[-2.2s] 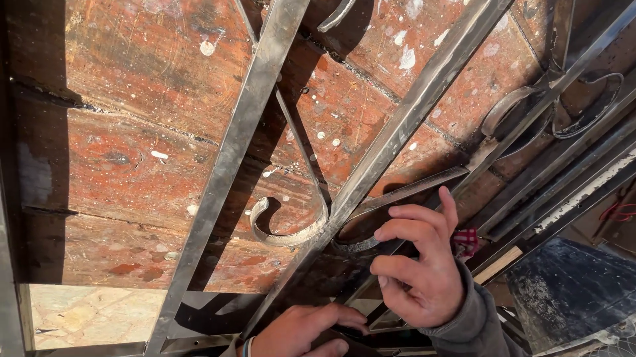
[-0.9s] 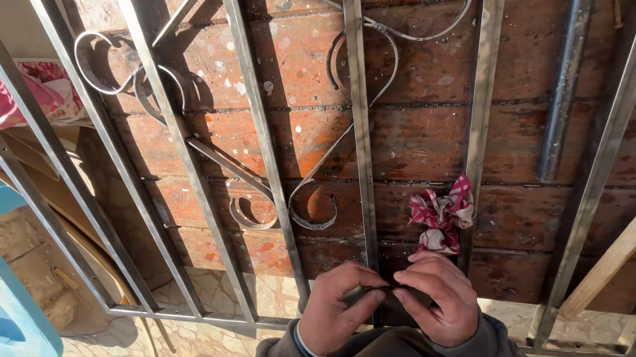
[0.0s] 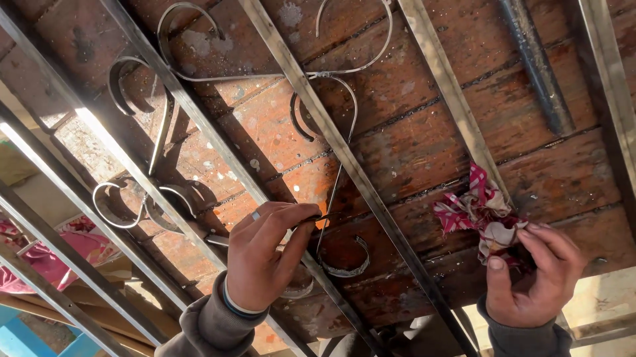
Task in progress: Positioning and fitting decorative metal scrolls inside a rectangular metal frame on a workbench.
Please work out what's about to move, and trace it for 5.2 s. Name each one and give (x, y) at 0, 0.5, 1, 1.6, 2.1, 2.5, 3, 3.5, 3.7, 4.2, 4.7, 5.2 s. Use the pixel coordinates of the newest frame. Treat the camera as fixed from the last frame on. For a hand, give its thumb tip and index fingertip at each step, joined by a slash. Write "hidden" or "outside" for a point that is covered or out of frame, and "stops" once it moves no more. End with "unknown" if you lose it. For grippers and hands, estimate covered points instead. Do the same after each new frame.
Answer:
small piece of sandpaper: (318, 218) (397, 106) (400, 98) (393, 110) (401, 119) (411, 120) (404, 120) (409, 116) (404, 117) (406, 129) (414, 117) (413, 127)
left hand: (309, 225)/(311, 211) (382, 121)/(402, 107) (381, 132)/(402, 129) (375, 135)/(390, 136) (386, 128)/(397, 131) (389, 151)/(407, 148) (386, 140)/(399, 139) (398, 135)/(404, 135) (391, 132)/(395, 131) (394, 157)/(397, 152) (403, 128)/(410, 119) (401, 149)/(410, 141)
right hand: (495, 252)/(521, 232) (496, 181)/(505, 146) (490, 170)/(500, 140) (503, 164)/(512, 141) (499, 170)/(504, 148) (496, 167)/(506, 148) (499, 170)/(505, 151) (518, 175)/(522, 155) (498, 169)/(505, 147) (500, 172)/(506, 152) (501, 170)/(508, 151) (492, 174)/(499, 158)

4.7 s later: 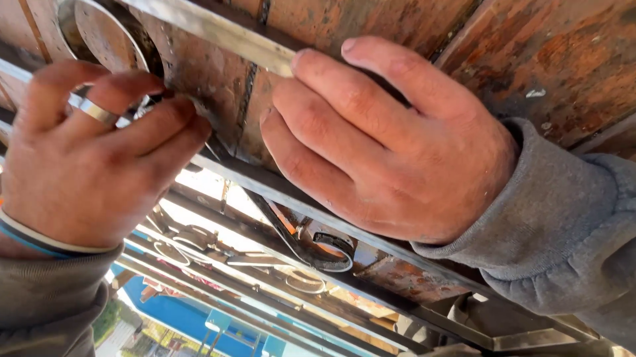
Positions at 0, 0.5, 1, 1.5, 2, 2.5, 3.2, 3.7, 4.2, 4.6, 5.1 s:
small piece of sandpaper: (197, 107) (210, 117) (207, 113) (206, 112) (186, 105) (207, 125) (188, 96) (196, 115) (189, 128) (207, 289) (329, 297)
crumpled pink and white rag: hidden hidden hidden hidden hidden hidden hidden hidden hidden (379, 177) (205, 108)
left hand: (181, 138)/(193, 114) (202, 161)/(221, 136) (203, 165)/(222, 141) (205, 154)/(222, 139) (170, 129)/(184, 108) (209, 178)/(225, 161) (186, 151)/(208, 129) (190, 157)/(209, 135) (179, 165)/(196, 145) (197, 298)/(197, 290) unknown
right hand: (302, 134)/(279, 102) (303, 142)/(289, 115) (325, 141)/(299, 105) (311, 135)/(297, 102) (302, 146)/(283, 104) (299, 147)/(282, 113) (296, 147)/(273, 109) (289, 153)/(271, 119) (282, 153)/(260, 117) (323, 242)/(285, 204) (108, 159)/(85, 139)

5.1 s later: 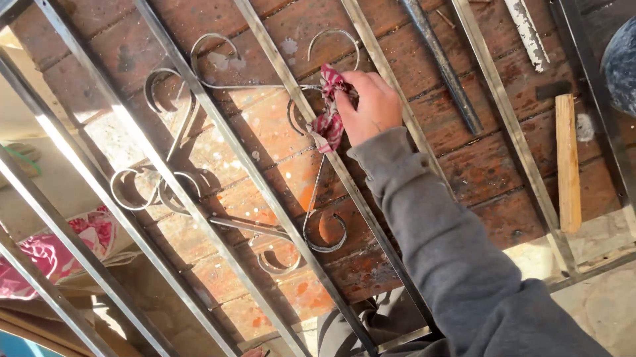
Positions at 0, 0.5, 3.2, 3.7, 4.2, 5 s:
small piece of sandpaper: (275, 295) (269, 342) hidden hidden outside outside
crumpled pink and white rag: (331, 109) (326, 115) (502, 166) stops
right hand: (337, 97)/(340, 83) (322, 111)/(330, 89) (457, 348)/(448, 334) (416, 340)/(412, 323) outside (435, 315)/(454, 288)

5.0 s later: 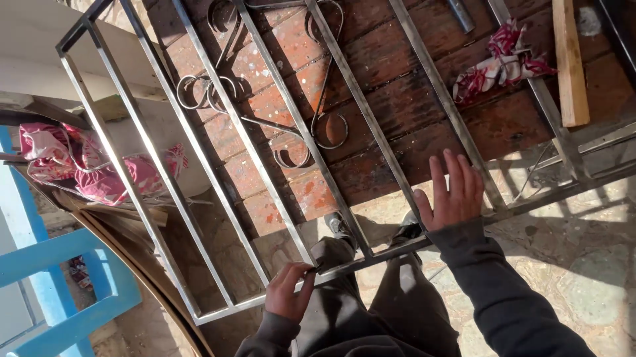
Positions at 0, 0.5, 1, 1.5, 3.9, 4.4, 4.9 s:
small piece of sandpaper: (312, 270) (280, 157) (247, 90) (279, 101) (309, 86) (302, 113) (305, 104)
left hand: (311, 272)/(310, 266) (273, 165)/(271, 150) (251, 98)/(248, 85) (268, 104)/(273, 94) unknown
right hand: (417, 187)/(434, 157) (406, 197)/(424, 170) unknown

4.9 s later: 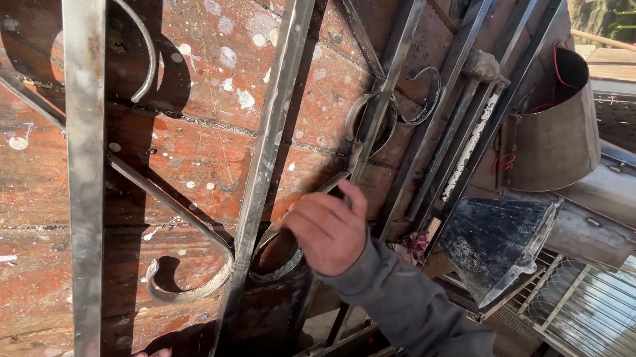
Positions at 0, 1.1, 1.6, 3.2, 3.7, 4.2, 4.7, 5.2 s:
barred metal frame with decorative scrolls: (273, 114) (273, 114) (273, 114) (273, 114) (261, 116) (244, 180) (229, 191) (228, 202)
small piece of sandpaper: (281, 222) (379, 145) (373, 170) (373, 313) (364, 331) (350, 349) outside outside
right hand: (304, 214)/(296, 211) (408, 157)/(381, 141) (380, 164)/(372, 152) (364, 322)/(378, 302) (345, 347)/(374, 320) outside/(357, 340) outside/(337, 354) outside

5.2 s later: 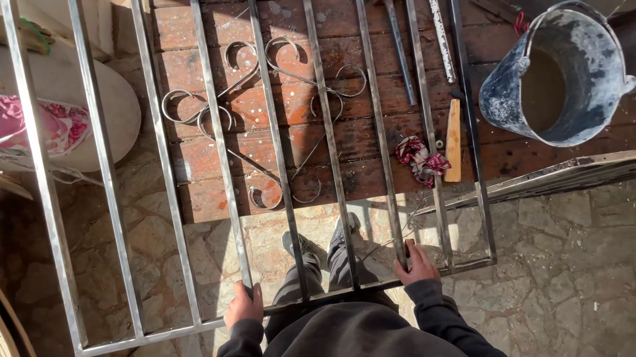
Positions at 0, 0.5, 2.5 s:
small piece of sandpaper: (407, 250) (425, 260) hidden
left hand: (259, 286)/(246, 287) (249, 302)/(229, 291) unknown
right hand: (397, 263)/(410, 239) (413, 274)/(429, 249) unknown

